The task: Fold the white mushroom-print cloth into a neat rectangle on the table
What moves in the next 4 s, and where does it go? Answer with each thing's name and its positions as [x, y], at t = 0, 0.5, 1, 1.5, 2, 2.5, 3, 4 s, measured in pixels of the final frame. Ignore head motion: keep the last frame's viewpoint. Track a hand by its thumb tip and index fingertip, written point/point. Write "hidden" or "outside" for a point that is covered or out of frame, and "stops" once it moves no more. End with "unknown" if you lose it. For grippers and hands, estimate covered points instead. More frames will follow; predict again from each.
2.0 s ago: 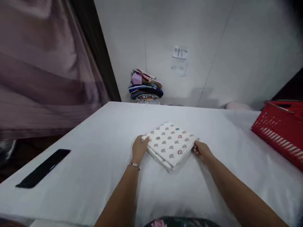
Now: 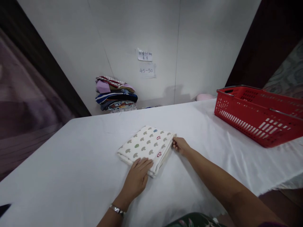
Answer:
white mushroom-print cloth: [147, 148] [149, 149] [150, 149] [150, 149] [151, 149] [148, 149] [148, 152] [154, 156]
left hand: [144, 174]/[155, 164] [136, 168]/[139, 162] [120, 156]/[125, 152] [119, 157]/[123, 152] [127, 158]/[132, 155] [124, 162]/[130, 157] [126, 164]/[124, 163] [135, 156]/[131, 156]
right hand: [173, 139]/[174, 141] [155, 177]/[149, 172] [154, 172]/[149, 170] [152, 178]/[149, 181] [151, 175]/[146, 176] [151, 178]/[145, 179] [157, 148]/[153, 146] [161, 152]/[158, 145]

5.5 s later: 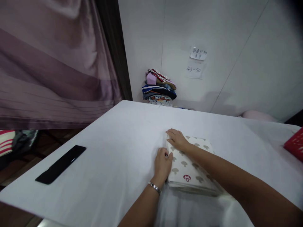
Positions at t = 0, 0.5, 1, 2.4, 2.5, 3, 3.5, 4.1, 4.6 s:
white mushroom-print cloth: [191, 162] [191, 161] [190, 161] [201, 165] [202, 165] [199, 161] stops
left hand: [170, 153]/[169, 155] [169, 154]/[168, 157] [169, 153]/[168, 157] [181, 160]/[177, 154] [189, 174]/[186, 165] [190, 183]/[191, 175] [194, 184]/[195, 174] [196, 181]/[198, 174] [214, 187]/[213, 184]
right hand: [168, 139]/[166, 133] [167, 139]/[165, 134] [165, 142]/[164, 135] [242, 196]/[235, 181] [240, 198]/[234, 182] [235, 191]/[226, 174] [231, 191]/[221, 178] [229, 187]/[219, 175] [230, 189]/[223, 177]

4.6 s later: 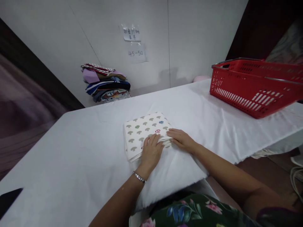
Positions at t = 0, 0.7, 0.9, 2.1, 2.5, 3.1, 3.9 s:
left hand: [162, 145]/[163, 143] [161, 143]/[162, 143] [160, 142]/[162, 142] [166, 143]/[169, 136] [168, 141]/[170, 138] [169, 143]/[170, 141] [172, 142]/[173, 140]
right hand: [172, 140]/[166, 135] [174, 139]/[168, 133] [175, 140]/[168, 134] [174, 137]/[169, 131] [176, 138]/[169, 130] [176, 137]/[171, 131] [176, 137]/[169, 134]

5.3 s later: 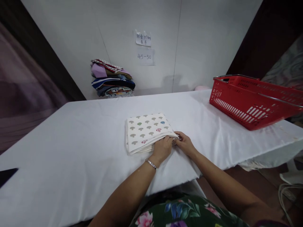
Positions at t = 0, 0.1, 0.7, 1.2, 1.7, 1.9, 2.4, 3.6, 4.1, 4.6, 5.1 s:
white mushroom-print cloth: [150, 131] [150, 130] [151, 132] [151, 131] [149, 132] [149, 132] [149, 132] [155, 128] [156, 127] stops
left hand: [172, 141]/[173, 139] [171, 142]/[173, 140] [156, 148]/[159, 145] [137, 151]/[138, 143] [129, 150]/[135, 145] [127, 155]/[135, 148] [143, 133]/[139, 126] [142, 131]/[134, 125] [140, 131]/[137, 130] [133, 124]/[135, 127] [134, 124]/[135, 127]
right hand: [175, 140]/[173, 133] [175, 140]/[173, 133] [177, 142]/[173, 135] [176, 141]/[172, 134] [176, 142]/[170, 134] [176, 143]/[168, 137] [159, 136]/[155, 126] [150, 117]/[149, 111] [140, 126]/[137, 122] [141, 150]/[134, 142] [140, 153]/[133, 153]

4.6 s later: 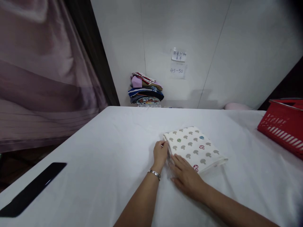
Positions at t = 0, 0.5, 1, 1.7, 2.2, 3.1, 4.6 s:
left hand: [167, 141]/[167, 144] [166, 140]/[166, 143] [165, 140]/[166, 143] [164, 139]/[165, 141] [165, 136]/[163, 139] unknown
right hand: [175, 178]/[167, 164] [174, 181]/[165, 177] [169, 172]/[166, 154] [168, 169]/[168, 151] [175, 189]/[168, 168] [219, 150]/[218, 145] [216, 168]/[209, 163]

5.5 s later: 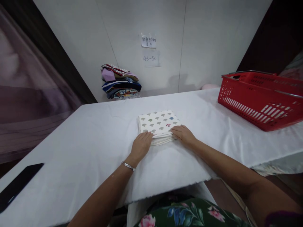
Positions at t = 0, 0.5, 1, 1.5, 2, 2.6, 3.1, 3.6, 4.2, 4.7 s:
left hand: [150, 140]/[155, 136] [151, 142]/[155, 138] [157, 139]/[162, 134] [156, 139]/[162, 135] [155, 141]/[161, 135] [165, 139]/[165, 134] [164, 136]/[166, 135] [165, 137]/[166, 134] [163, 138]/[166, 136] [163, 143]/[165, 139]

